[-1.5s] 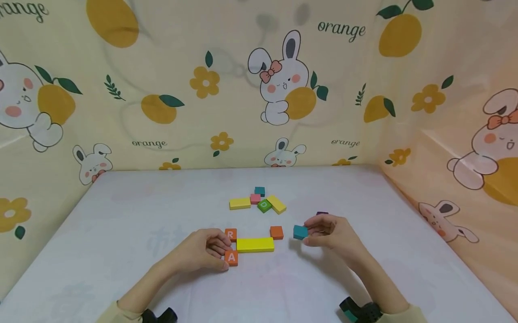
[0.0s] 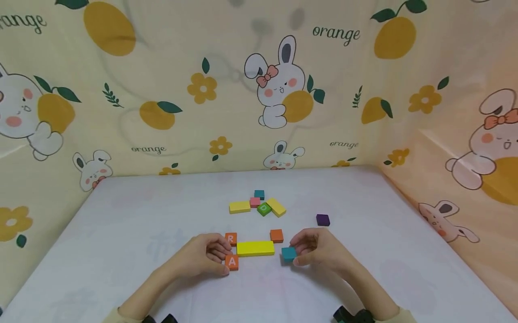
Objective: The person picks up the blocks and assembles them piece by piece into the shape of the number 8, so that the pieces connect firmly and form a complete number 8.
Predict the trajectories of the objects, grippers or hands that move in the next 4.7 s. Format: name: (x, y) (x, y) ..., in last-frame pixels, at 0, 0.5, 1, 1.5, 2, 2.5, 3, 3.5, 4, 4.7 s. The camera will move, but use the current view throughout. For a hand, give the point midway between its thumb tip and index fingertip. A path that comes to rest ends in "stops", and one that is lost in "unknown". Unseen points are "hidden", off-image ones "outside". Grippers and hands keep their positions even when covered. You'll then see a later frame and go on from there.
left hand: (235, 259) (235, 258) (235, 259) (235, 259) (235, 258) (235, 259) (235, 259) (236, 260) (235, 261) (232, 249)
right hand: (297, 253) (293, 256) (291, 258) stops

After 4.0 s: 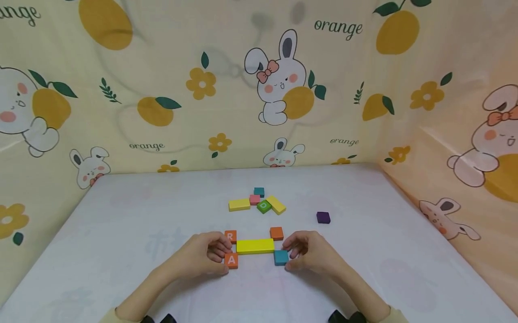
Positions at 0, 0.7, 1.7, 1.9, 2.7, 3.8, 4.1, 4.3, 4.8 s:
green letter D block: (264, 206) (264, 206) (264, 206) (265, 206) (267, 210) (257, 223) (246, 243) (245, 262) (241, 270)
left hand: (235, 259) (231, 247) (261, 204) (265, 205) (273, 208) (261, 223) (249, 246) (249, 262) (246, 271)

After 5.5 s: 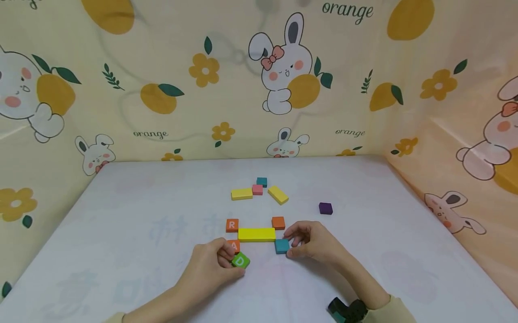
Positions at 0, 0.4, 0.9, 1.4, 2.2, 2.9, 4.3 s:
left hand: (245, 264) (244, 265) (244, 265) (242, 266) (232, 241) (235, 244) (236, 245)

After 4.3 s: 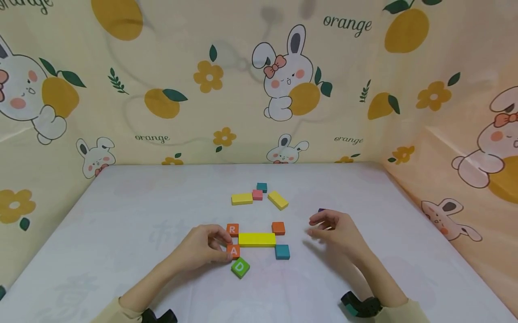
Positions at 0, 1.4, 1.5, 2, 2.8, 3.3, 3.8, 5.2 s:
purple square block: (322, 210) (322, 210) (322, 210) (325, 214) (325, 214) (325, 216) (302, 236) (279, 270)
right hand: (314, 228) (335, 211) (334, 211) (332, 214) (331, 215) (331, 217) (310, 239) (287, 274)

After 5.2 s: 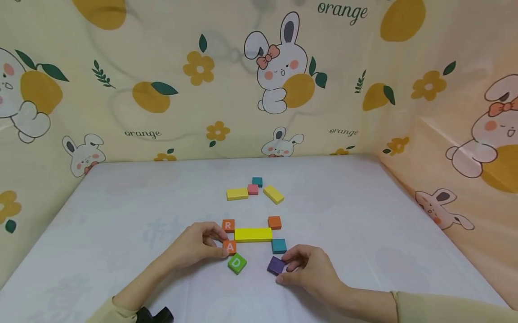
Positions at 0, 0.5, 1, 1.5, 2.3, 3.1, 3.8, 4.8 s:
right hand: (284, 269) (283, 268) (283, 267) (284, 266) (285, 264) (298, 235) (289, 193) (279, 194)

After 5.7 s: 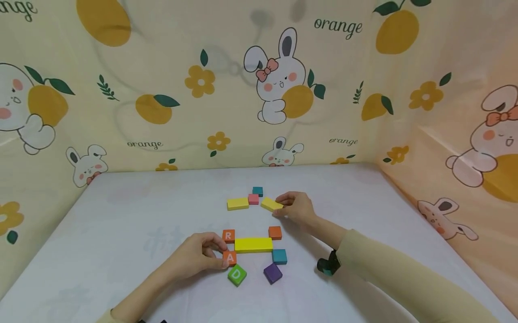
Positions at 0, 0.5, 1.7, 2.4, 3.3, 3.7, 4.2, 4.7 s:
pale yellow rectangular block: (272, 205) (273, 206) (279, 205) (270, 226) (260, 275) (257, 283) stops
right hand: (280, 206) (280, 207) (287, 206) (279, 228) (269, 277) (265, 283) stops

